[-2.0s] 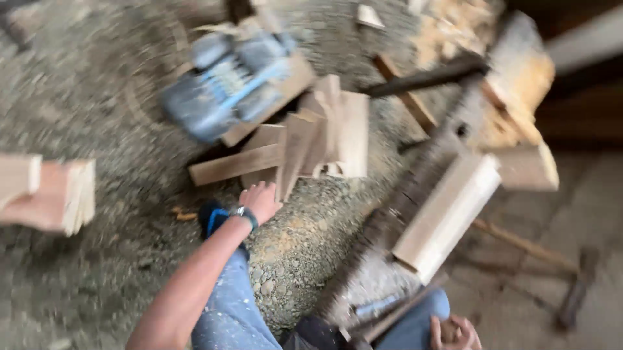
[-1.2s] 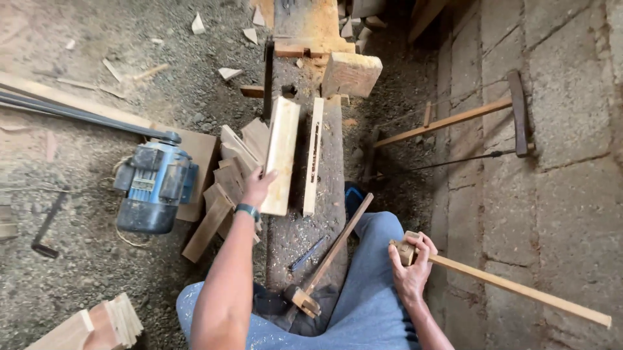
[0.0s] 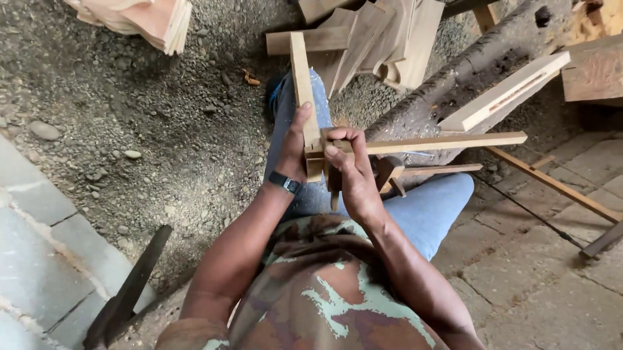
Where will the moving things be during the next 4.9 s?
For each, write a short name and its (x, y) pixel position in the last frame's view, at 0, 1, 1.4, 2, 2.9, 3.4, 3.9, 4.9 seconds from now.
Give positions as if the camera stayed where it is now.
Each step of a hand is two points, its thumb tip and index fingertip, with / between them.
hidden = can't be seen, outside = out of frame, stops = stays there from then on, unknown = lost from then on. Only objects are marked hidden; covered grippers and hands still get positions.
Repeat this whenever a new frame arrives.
mortised wooden rail: (306, 102) (307, 101) (316, 116) (352, 154) (339, 49) (345, 49) (360, 98) (338, 181)
light wooden marking gauge: (338, 156) (344, 159) (352, 162) (398, 147) (403, 59) (400, 73) (412, 32) (400, 87)
left hand: (309, 110)/(327, 122) (317, 114)/(322, 126) (312, 115)/(298, 100) (352, 103)/(358, 90) (319, 16)/(327, 9) (322, 20)/(328, 32) (340, 69)/(350, 59) (374, 149)/(357, 70)
right hand: (329, 151)/(330, 139) (333, 161)/(338, 153) (359, 154)/(355, 141) (440, 113)/(406, 96) (428, 10)/(404, 22) (408, 50)/(412, 42) outside/(420, 2) (387, 101)/(396, 78)

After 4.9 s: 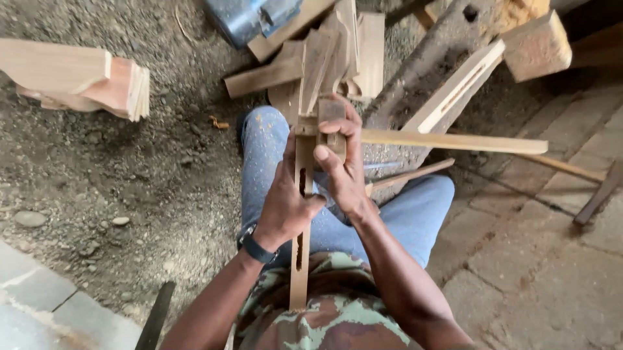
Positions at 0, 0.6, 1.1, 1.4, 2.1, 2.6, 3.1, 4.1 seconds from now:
mortised wooden rail: (302, 226) (327, 215) (300, 214) (282, 177) (280, 159) (289, 165) (317, 254) (281, 141)
light wooden marking gauge: (331, 131) (367, 106) (368, 121) (335, 197) (317, 211) (318, 211) (360, 251) (316, 123)
left hand: (326, 189)/(293, 119) (337, 222)/(317, 148) (305, 224)/(295, 186) (286, 193)/(292, 183) (282, 161)/(287, 159) (291, 172)/(291, 174) (304, 196)/(332, 180) (242, 85)/(274, 83)
right hand: (322, 148)/(326, 124) (345, 120)/(350, 105) (383, 122)/(382, 104) (345, 212)/(340, 184) (309, 219)/(311, 204) (309, 212)/(313, 201) (389, 227)/(367, 215) (343, 92)/(327, 92)

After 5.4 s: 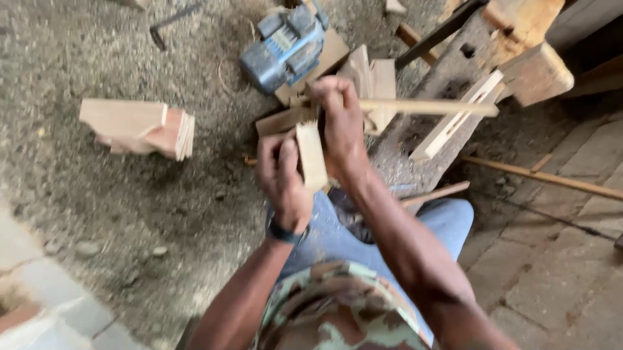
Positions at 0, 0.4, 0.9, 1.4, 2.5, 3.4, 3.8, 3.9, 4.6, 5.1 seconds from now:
mortised wooden rail: (311, 157) (302, 152) (330, 228) (356, 223) (298, 169) (285, 211) (268, 232) (270, 233) (333, 219) (336, 229)
light wooden marking gauge: (323, 102) (337, 113) (362, 153) (397, 130) (403, 202) (402, 191) stops
dark wooden marking gauge: (404, 203) (404, 203) (404, 203) (404, 203) (404, 203) (404, 203) (386, 216) (394, 225) outside (417, 183)
left hand: (284, 148)/(293, 145) (307, 183)/(281, 141) (342, 223)/(321, 161) (357, 242)/(346, 185) (302, 128)/(284, 130) (279, 177)/(289, 179) (263, 192)/(273, 191) (266, 193)/(275, 191) (359, 211)/(337, 154) (362, 223)/(341, 159)
right hand: (311, 92)/(318, 94) (355, 90)/(361, 94) (359, 165)/(363, 143) (400, 135)/(405, 125) (392, 175)/(392, 185) (400, 204)/(413, 198) (362, 229)/(379, 222) (367, 241)/(385, 237) (557, 242)/(555, 194) (366, 209)/(365, 170)

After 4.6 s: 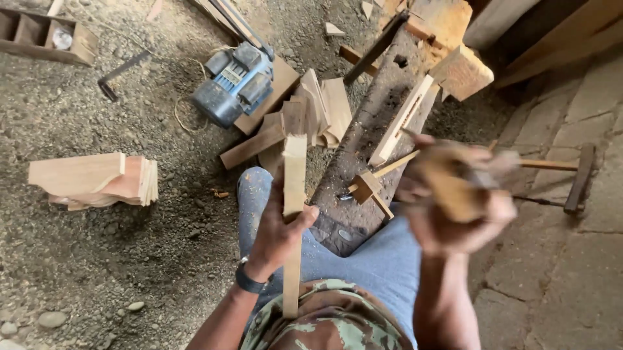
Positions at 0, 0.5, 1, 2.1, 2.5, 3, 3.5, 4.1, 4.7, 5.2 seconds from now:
mortised wooden rail: (293, 224) (296, 232) (299, 249) (234, 155) (242, 141) (243, 139) (248, 162) (251, 211) (259, 218) (257, 218)
dark wooden marking gauge: (456, 185) (297, 171) (309, 171) (249, 153) (234, 155) (242, 154) (242, 140) (263, 237) (276, 260) (279, 260)
left hand: (314, 210)/(286, 161) (320, 222)/(290, 165) (310, 218)/(298, 177) (233, 178)/(216, 128) (199, 131)/(228, 121) (211, 130)/(228, 130) (221, 155)/(231, 153) (255, 211)/(241, 207) (264, 231)/(256, 226) (263, 234)/(260, 227)
right hand: (478, 201)/(465, 159) (313, 206)/(308, 170) (294, 203)/(298, 184) (268, 152)/(260, 127) (254, 145)/(249, 126) (258, 161)/(254, 139) (244, 137)/(245, 125) (290, 242)/(283, 225) (290, 274)/(287, 264) (286, 265)/(286, 257)

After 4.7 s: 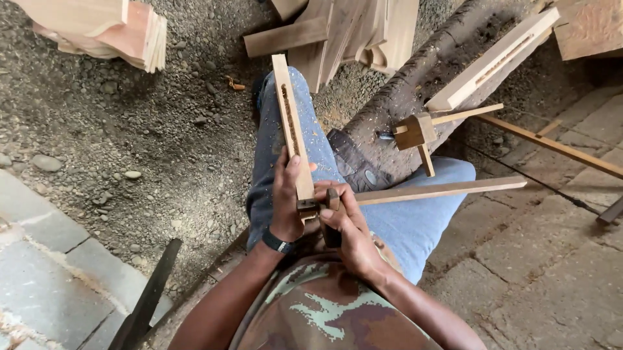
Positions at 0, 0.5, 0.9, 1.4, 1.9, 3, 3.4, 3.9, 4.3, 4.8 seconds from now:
mortised wooden rail: (293, 134) (291, 134) (307, 188) (372, 202) (402, 208) (325, 47) (326, 29) (319, 37) (314, 108) (302, 147)
dark wooden marking gauge: (332, 211) (329, 203) (406, 244) (496, 139) (531, 197) (377, 54) (368, 60) (358, 68) (360, 36) (342, 205)
left hand: (299, 153)/(283, 141) (297, 157)/(289, 144) (301, 223)/(298, 156) (378, 136)/(375, 71) (404, 158)/(423, 112) (279, 24)/outside outside/(312, 3) (274, 15)/(302, 20) (281, 86)/(306, 82) (311, 151)/(292, 139)
right hand: (321, 214)/(317, 200) (317, 202)/(317, 192) (417, 249)/(406, 228) (488, 177)/(485, 129) (491, 239)/(489, 209) (389, 45)/outside (377, 41)/(353, 20) (342, 66)/(346, 42) (343, 31)/(346, 7) (337, 204)/(335, 191)

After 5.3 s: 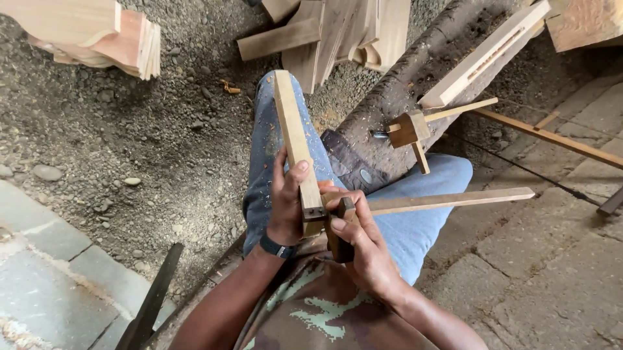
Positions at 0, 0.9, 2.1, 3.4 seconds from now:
mortised wooden rail: (297, 148) (278, 113) (344, 11) hidden
mortised wooden rail: (487, 53) (487, 53) (487, 53) (397, 66)
dark wooden marking gauge: (341, 222) (426, 204) (471, 201) (467, 187)
left hand: (298, 167)/(292, 146) (290, 163)/(264, 119) (338, 49)/(318, 49) (408, 44)/(409, 86)
right hand: (336, 224)/(330, 210) (438, 205)/(431, 186) (465, 199)/(472, 192) (470, 197)/(476, 169)

